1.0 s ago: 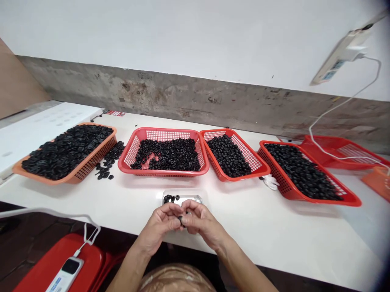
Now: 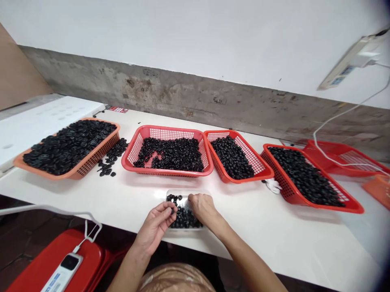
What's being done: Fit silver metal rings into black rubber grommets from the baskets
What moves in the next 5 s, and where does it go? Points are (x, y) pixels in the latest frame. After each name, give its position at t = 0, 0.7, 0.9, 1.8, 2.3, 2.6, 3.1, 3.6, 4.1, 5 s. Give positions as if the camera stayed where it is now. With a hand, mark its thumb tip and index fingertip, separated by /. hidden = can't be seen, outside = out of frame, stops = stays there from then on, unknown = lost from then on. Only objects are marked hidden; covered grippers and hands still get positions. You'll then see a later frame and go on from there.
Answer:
black rubber grommet: (172, 210) (171, 209) (172, 209) (172, 209) (172, 211) (171, 212) (176, 215) (161, 213) (159, 216) (195, 167)
left hand: (172, 209)/(173, 206) (172, 207)/(172, 204) (172, 208)/(173, 205) (173, 207)/(173, 205) (173, 208)/(173, 206) (172, 209)/(173, 207) (177, 212)/(177, 211) (161, 209)/(161, 208) (158, 211)/(159, 212) (196, 166)/(195, 167)
right hand: (194, 201)/(191, 203) (187, 200)/(183, 202) (187, 203)/(185, 204) (187, 202)/(185, 202) (186, 201)/(184, 205) (185, 202)/(183, 201) (199, 200)/(195, 200) (186, 199)/(184, 203) (179, 200)/(179, 203) (202, 166)/(196, 167)

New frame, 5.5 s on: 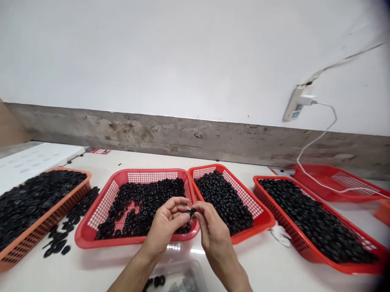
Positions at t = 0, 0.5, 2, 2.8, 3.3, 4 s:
black rubber grommet: (191, 213) (189, 208) (197, 218) (195, 219) (194, 218) (193, 216)
left hand: (191, 213)/(189, 201) (190, 207)/(186, 198) (197, 218)/(202, 222) (195, 218)/(196, 226) (194, 217)/(196, 226) (194, 215)/(196, 221)
right hand: (199, 213)/(190, 208) (194, 215)/(187, 202) (195, 219)/(191, 209) (193, 220)/(188, 205) (194, 225)/(189, 207) (192, 217)/(187, 203)

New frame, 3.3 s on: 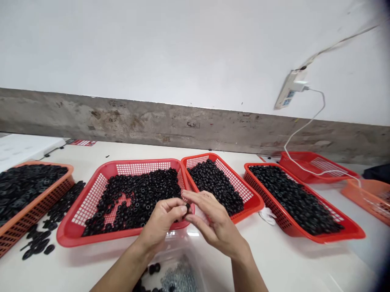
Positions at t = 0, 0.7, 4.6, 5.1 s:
clear plastic parts tray: (168, 273) (168, 273) (168, 273) outside
left hand: (188, 207)/(190, 215) (188, 205)/(190, 211) outside outside
right hand: (188, 215)/(182, 197) (186, 208)/(180, 194) (172, 236)/(171, 227) outside/(193, 252)

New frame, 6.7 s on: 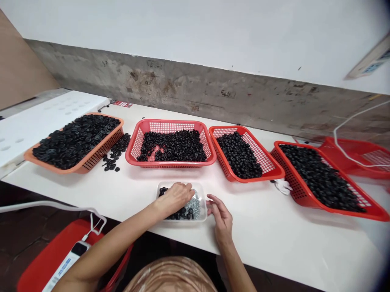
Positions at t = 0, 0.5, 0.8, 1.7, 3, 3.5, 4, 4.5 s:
left hand: (186, 194)/(188, 196) (198, 200)/(198, 201) (197, 201)/(196, 201) (191, 200)/(192, 200) (190, 202)/(194, 201) (190, 196)/(192, 201) (192, 200)/(195, 202) (192, 201)/(197, 200)
right hand: (213, 204)/(210, 196) (209, 211)/(207, 201) (211, 212)/(209, 201) (215, 208)/(211, 201) (198, 201)/(194, 202) stops

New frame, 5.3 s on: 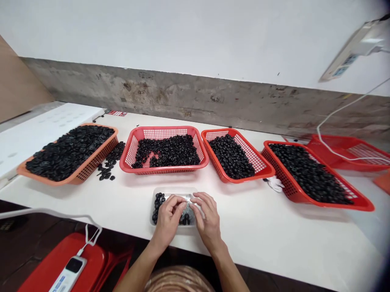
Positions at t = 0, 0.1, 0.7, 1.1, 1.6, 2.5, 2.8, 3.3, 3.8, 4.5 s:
black rubber grommet: hidden hidden hidden hidden hidden hidden hidden (181, 203) (180, 211) (170, 205)
left hand: (185, 202)/(187, 205) (183, 202)/(189, 202) (185, 203)/(189, 205) (185, 209)/(192, 203) (184, 202)/(188, 207) (186, 196)/(183, 206) (184, 197)/(184, 202) (183, 204)/(183, 195) (182, 210)/(178, 191) (170, 204)/(169, 201)
right hand: (196, 204)/(191, 200) (197, 203)/(191, 198) (195, 203)/(190, 203) (196, 201)/(190, 204) (195, 205)/(190, 201) (197, 206)/(190, 201) (193, 206)/(188, 195) (197, 204)/(191, 202) (187, 211)/(176, 203) (178, 205)/(179, 209)

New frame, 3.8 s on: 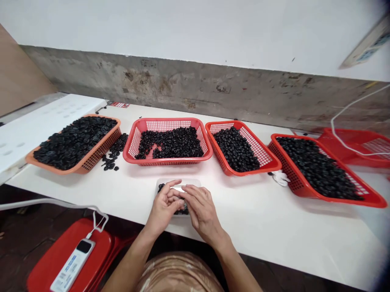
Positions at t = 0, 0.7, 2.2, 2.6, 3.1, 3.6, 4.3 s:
black rubber grommet: (182, 201) (172, 195) (179, 200) (184, 199) (184, 198) (181, 202) (185, 205)
left hand: (185, 201)/(181, 182) (173, 195)/(172, 191) (179, 199)/(181, 194) (182, 200)/(184, 194) (183, 201)/(181, 187) (183, 202)/(180, 184) (185, 201)/(186, 207)
right hand: (189, 202)/(179, 194) (180, 196)/(181, 200) (182, 201)/(174, 196) (190, 197)/(182, 192) (189, 196)/(180, 192) (185, 205)/(174, 196) (182, 213)/(180, 195)

